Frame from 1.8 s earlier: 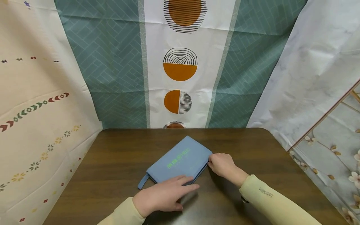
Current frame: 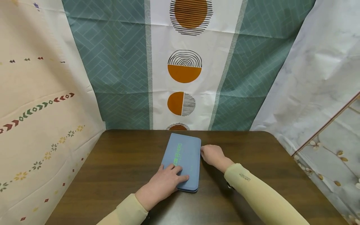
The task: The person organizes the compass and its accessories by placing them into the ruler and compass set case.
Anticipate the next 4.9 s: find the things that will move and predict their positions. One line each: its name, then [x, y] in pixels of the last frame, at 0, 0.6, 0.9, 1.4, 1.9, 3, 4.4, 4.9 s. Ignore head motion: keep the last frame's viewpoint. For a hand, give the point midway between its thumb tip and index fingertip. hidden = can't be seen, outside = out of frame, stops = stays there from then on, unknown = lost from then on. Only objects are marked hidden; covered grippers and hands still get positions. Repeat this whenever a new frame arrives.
blue zippered compass set case: [182, 161] [182, 161] [182, 161] [182, 161] [182, 161] [184, 159] [172, 162] [171, 162]
left hand: [181, 185] [181, 185] [181, 185] [181, 185] [181, 184] [184, 190] [186, 175] [186, 176]
right hand: [201, 154] [201, 165] [201, 170] [200, 182] [200, 192] [211, 184] [204, 152] [204, 155]

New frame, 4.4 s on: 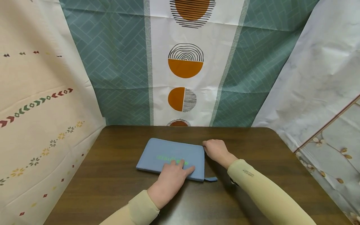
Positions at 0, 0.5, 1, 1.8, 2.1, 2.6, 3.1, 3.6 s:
right hand: [205, 149] [205, 152] [206, 159] [207, 172] [207, 175] [207, 179] [207, 180] unknown

